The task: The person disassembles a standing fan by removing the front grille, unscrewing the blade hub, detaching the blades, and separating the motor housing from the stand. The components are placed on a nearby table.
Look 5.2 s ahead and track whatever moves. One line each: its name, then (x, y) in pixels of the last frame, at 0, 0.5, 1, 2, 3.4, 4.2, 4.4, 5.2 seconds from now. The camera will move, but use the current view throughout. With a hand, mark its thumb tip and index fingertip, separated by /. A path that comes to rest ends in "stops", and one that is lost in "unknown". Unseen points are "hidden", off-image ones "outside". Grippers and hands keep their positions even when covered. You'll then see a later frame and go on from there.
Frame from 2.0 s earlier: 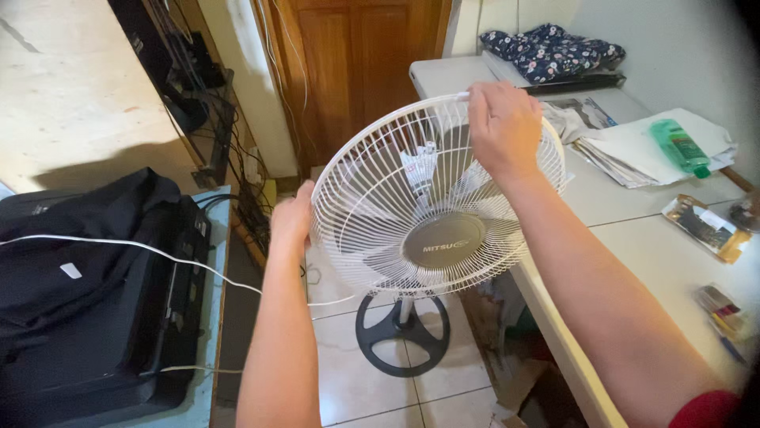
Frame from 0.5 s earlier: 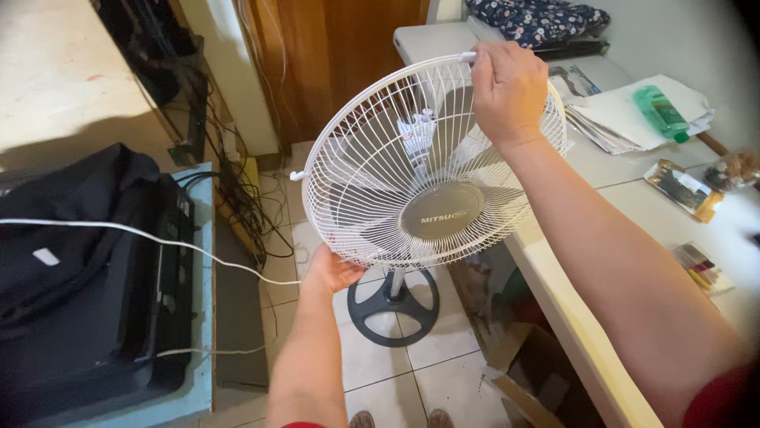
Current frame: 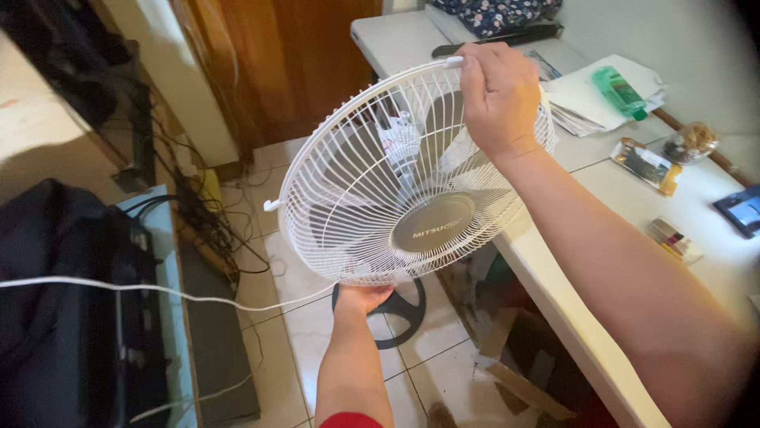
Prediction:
white wire front fan grille: (422, 184) (422, 183) (401, 192) (409, 192) (736, 251) (684, 330) (670, 325) (670, 325)
standing fan body with rear grille: (410, 166) (410, 166) (428, 170) stops
left hand: (356, 258)/(375, 259) (347, 254)/(354, 260) (204, 216)/(222, 210) (365, 148)/(316, 134) (718, 279)/(684, 242) (607, 399)/(614, 395) (558, 326)/(553, 321) (442, 178)/(418, 165)
right hand: (469, 64)/(461, 60) (468, 60)/(461, 54) (588, 79)/(583, 68) (467, 242)/(456, 243) outside/(729, 167) (561, 256)/(541, 262) (470, 218)/(467, 240) (430, 206)/(431, 220)

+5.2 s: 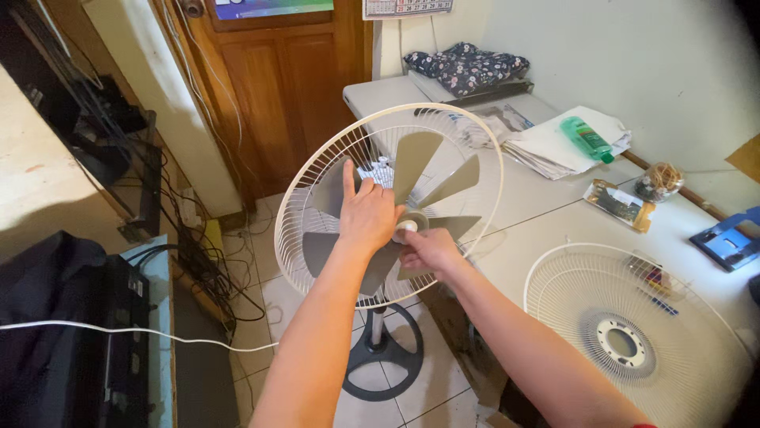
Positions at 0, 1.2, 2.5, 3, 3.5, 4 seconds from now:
left hand: (404, 209)/(384, 198) (395, 207)/(376, 208) (388, 210)/(371, 212) (385, 207)/(367, 212) stops
right hand: (400, 235)/(404, 248) (404, 230)/(418, 232) (404, 235)/(412, 229) (399, 236)/(414, 224) stops

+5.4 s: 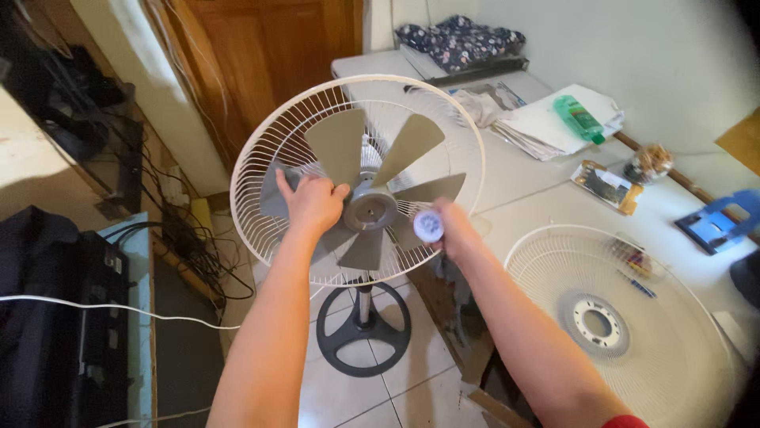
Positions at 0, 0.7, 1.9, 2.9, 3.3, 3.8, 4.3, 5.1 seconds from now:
white round blade cap: (429, 226) (399, 247) (399, 235) hidden hidden hidden hidden (591, 334)
standing fan body with rear grille: (361, 181) (361, 181) (361, 181) (353, 194) (350, 196) (360, 194) stops
left hand: (346, 186)/(334, 195) (340, 179)/(324, 181) (316, 144)/(293, 120) (364, 219)/(345, 196) (357, 220)/(337, 197) (358, 221)/(339, 192) (358, 219)/(336, 197) (355, 218)/(335, 199)
right hand: (429, 201)/(415, 215) (385, 228)/(387, 229) (384, 223)/(384, 220) (371, 103)/(379, 89) (367, 107)/(377, 99) (456, 69)/(457, 54) (561, 291)/(582, 285) (374, 221)/(368, 225)

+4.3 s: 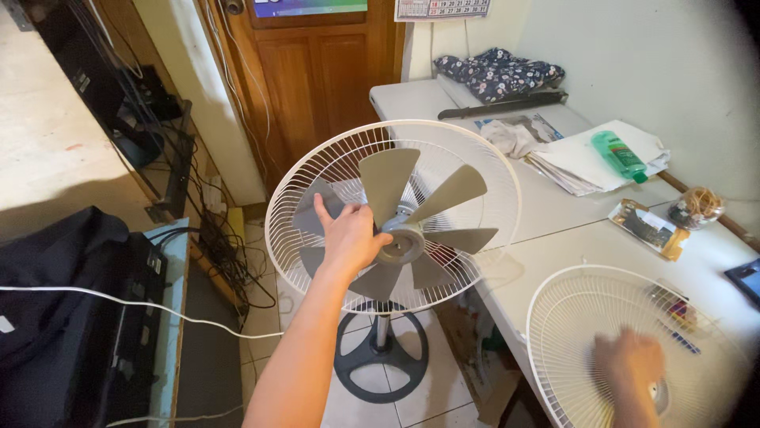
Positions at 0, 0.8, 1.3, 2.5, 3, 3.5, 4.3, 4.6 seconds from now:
left hand: (390, 240)/(371, 217) (388, 238)/(369, 219) (388, 236)/(369, 220) (391, 236)/(378, 217) (401, 256)/(390, 258) (394, 256)/(390, 256) (423, 225)/(384, 215) (400, 218)/(386, 206)
right hand: (596, 332)/(619, 329) (404, 244)/(398, 247) (401, 245)/(396, 252) (415, 248)/(437, 232) (413, 246)/(426, 238) (407, 249)/(422, 246) (437, 157)/(429, 147) (451, 175)/(441, 172)

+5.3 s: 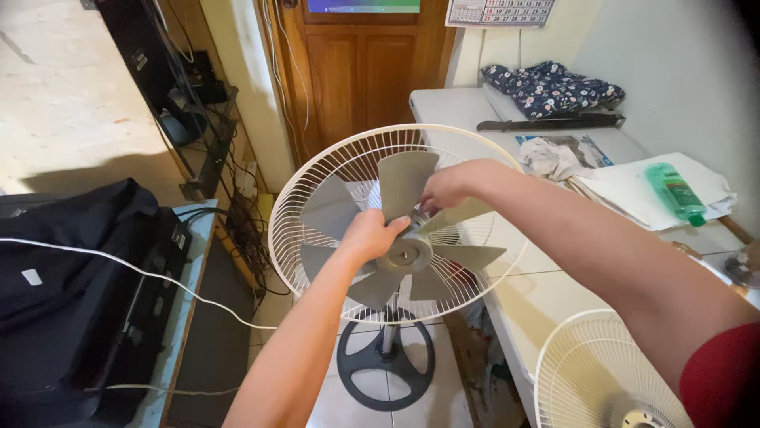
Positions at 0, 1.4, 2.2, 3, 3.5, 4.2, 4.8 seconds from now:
gray plastic fan blade assembly: (405, 251) (409, 250) (392, 240) (413, 238) (410, 236) (395, 245) (396, 250)
left hand: (408, 221)/(383, 234) (417, 244)/(393, 239) (364, 184)/(361, 178) (398, 244)/(393, 215) (386, 236)/(376, 226) (366, 262)/(348, 248) (396, 252)/(393, 264)
right hand: (425, 211)/(422, 211) (406, 253)/(407, 265) (366, 264)/(421, 223) (403, 266)/(419, 225) (399, 262)/(451, 230) (413, 254)/(427, 244) (412, 263)/(428, 251)

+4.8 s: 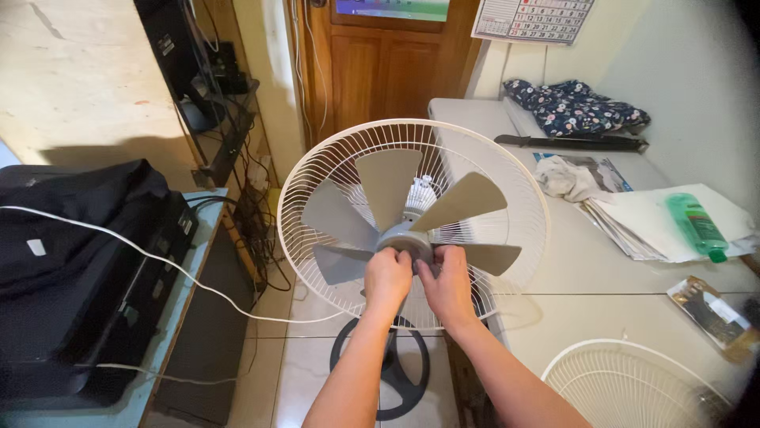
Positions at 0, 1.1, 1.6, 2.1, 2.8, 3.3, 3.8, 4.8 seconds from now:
gray plastic fan blade assembly: (405, 248) (415, 249) (417, 248) (419, 253) (417, 260) (426, 274) (423, 274) (412, 279)
left hand: (405, 251)/(401, 263) (407, 270)/(383, 271) (414, 268)/(378, 249) (411, 266)/(385, 249) (409, 273)/(393, 263) (417, 285)/(394, 275) (410, 286)/(394, 269) (400, 288)/(379, 277)
right hand: (419, 264)/(437, 253) (424, 293)/(428, 285) (491, 233)/(485, 225) (488, 242)/(460, 233) (425, 193)/(437, 180) (449, 228)/(461, 225) (456, 238)/(455, 241) (440, 237)/(441, 232)

